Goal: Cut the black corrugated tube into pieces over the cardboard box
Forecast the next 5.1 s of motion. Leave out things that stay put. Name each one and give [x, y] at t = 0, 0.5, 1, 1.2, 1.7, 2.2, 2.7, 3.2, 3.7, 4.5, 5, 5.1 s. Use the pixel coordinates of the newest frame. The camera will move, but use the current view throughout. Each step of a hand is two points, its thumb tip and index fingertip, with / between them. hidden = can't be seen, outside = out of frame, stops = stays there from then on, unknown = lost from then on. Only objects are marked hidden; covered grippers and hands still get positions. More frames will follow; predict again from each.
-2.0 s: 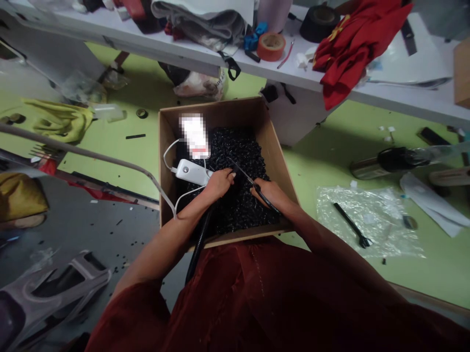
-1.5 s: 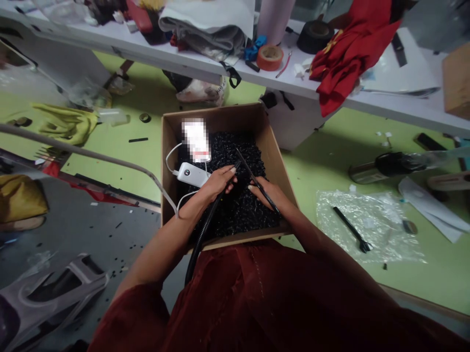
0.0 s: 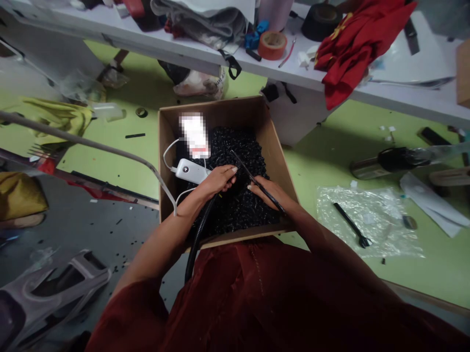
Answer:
left hand: [238, 170]/[234, 178] [239, 174]/[235, 181] [237, 175]/[237, 178] [238, 169]/[242, 163] [235, 163]/[238, 167] [238, 170]/[238, 176] [237, 170]/[237, 177] [237, 171]/[237, 178] [236, 173]/[233, 181] [237, 173]/[240, 172] stops
right hand: [250, 187]/[251, 189] [252, 191]/[253, 192] [253, 184]/[253, 185] [254, 181]/[253, 179] [251, 182]/[251, 179] [249, 188]/[249, 182] [249, 191]/[249, 183] [249, 188]/[248, 184] [251, 189]/[253, 192] [252, 183]/[255, 188] stops

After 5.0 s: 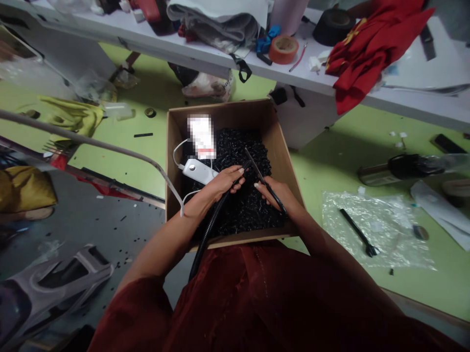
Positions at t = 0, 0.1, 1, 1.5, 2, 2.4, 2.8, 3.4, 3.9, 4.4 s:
left hand: [247, 170]/[247, 173] [246, 169]/[244, 173] [243, 167]/[246, 166] [243, 167]/[247, 166] [245, 169]/[248, 172] [244, 172]/[243, 178] [245, 173]/[243, 178] [247, 175]/[243, 180] [250, 177]/[247, 182] [253, 177]/[251, 185]
right hand: [256, 186]/[259, 189] [257, 186]/[259, 188] [255, 190]/[256, 180] [255, 190]/[256, 180] [255, 189]/[256, 182] [258, 190]/[257, 188] [259, 189]/[260, 189] [260, 188]/[262, 187] [261, 184]/[265, 174] [259, 183]/[263, 176]

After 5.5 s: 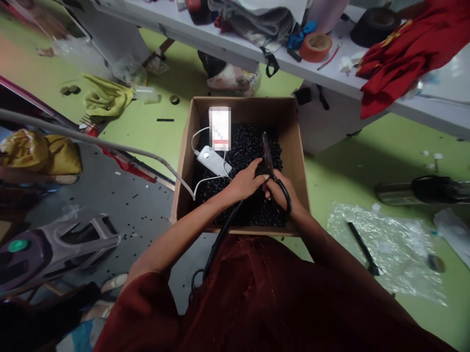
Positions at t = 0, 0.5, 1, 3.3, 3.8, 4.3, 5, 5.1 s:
black corrugated tube: [229, 221] [236, 227] [240, 227] [174, 224] [172, 239] [204, 217] [216, 218] [216, 218]
large black-handled scissors: [272, 174] [286, 174] [294, 169] [286, 163] [286, 163] [284, 166] stops
left hand: [266, 176]/[262, 160] [274, 183]/[263, 162] [283, 194]/[274, 167] unknown
right hand: [264, 177]/[263, 180] [274, 176]/[273, 173] [276, 180]/[280, 169] [272, 165]/[275, 161] [273, 167]/[276, 163] [269, 169]/[273, 165] stops

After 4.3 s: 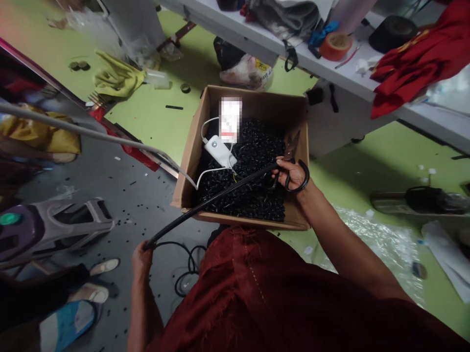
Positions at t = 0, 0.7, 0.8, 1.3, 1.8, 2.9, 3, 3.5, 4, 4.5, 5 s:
black corrugated tube: [206, 204] [218, 205] [219, 205] [234, 197] [240, 205] [229, 195] [229, 195] [228, 194] [228, 194] [230, 187] [229, 189]
large black-handled scissors: [290, 160] [289, 162] [289, 162] [289, 163] [286, 160] [277, 161] [277, 161] [273, 165] [272, 172] [270, 174] [283, 161]
left hand: [155, 241]/[154, 243] [164, 249]/[168, 244] [167, 243]/[169, 243] [220, 214]/[222, 195] [266, 184]/[271, 175] [262, 149]/[265, 148] [260, 147]/[263, 145] [260, 146]/[264, 140] [259, 142]/[247, 135] [263, 138]/[260, 139] [258, 137]/[259, 139]
right hand: [275, 162]/[279, 159] [274, 163]/[277, 160] [273, 163]/[277, 160] [273, 163]/[277, 160] [272, 161]/[275, 157] [269, 163]/[268, 161] [270, 164]/[269, 162] [266, 170]/[267, 166] [265, 174]/[266, 169] [264, 177]/[266, 168] [274, 164]/[276, 160]

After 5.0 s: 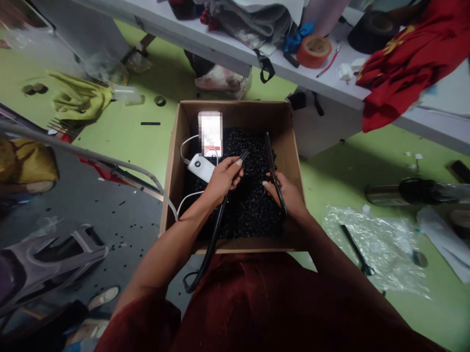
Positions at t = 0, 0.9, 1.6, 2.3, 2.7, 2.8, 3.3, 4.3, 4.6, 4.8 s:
large black-handled scissors: [274, 177] [266, 186] [266, 187] [265, 189] [265, 189] [265, 189] [264, 187] [269, 185] [269, 185] [268, 190]
left hand: [242, 160]/[244, 160] [249, 169]/[252, 165] [250, 172]/[253, 170] [249, 173]/[252, 173] [249, 173]/[251, 175] [249, 174]/[251, 175] [246, 181]/[246, 176] [251, 167]/[253, 171] stops
right hand: [264, 183]/[266, 176] [256, 194]/[257, 179] [258, 190]/[257, 185] [263, 195]/[259, 191] [263, 195]/[259, 192] [263, 195]/[260, 192] [262, 193]/[259, 190] [256, 192]/[260, 176] [255, 195]/[259, 176] [254, 197]/[258, 178]

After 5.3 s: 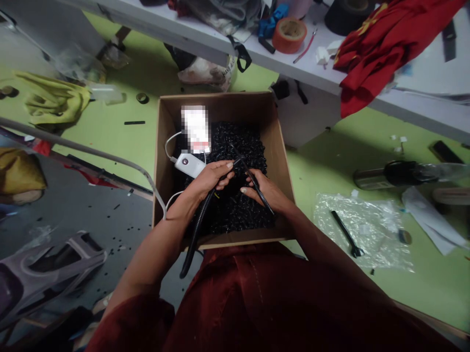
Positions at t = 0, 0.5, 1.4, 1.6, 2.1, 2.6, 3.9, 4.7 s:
black corrugated tube: [201, 215] [201, 216] [209, 215] [206, 216] [203, 223] [202, 226] [200, 233] [201, 225]
large black-handled scissors: [256, 185] [257, 185] [260, 174] [257, 175] [253, 179] [252, 180] [253, 183] [256, 180]
left hand: [237, 164]/[236, 172] [236, 166]/[234, 173] [235, 168]/[238, 158] [231, 161]/[235, 155] [229, 162]/[232, 169] [231, 165]/[236, 164] [230, 169]/[229, 181] [235, 163]/[237, 168]
right hand: [242, 191]/[245, 173] [248, 186]/[246, 180] [251, 177]/[250, 173] [248, 180]/[248, 173] [245, 185]/[244, 179] [244, 188]/[244, 181] [251, 187]/[251, 185] [244, 187]/[247, 175]

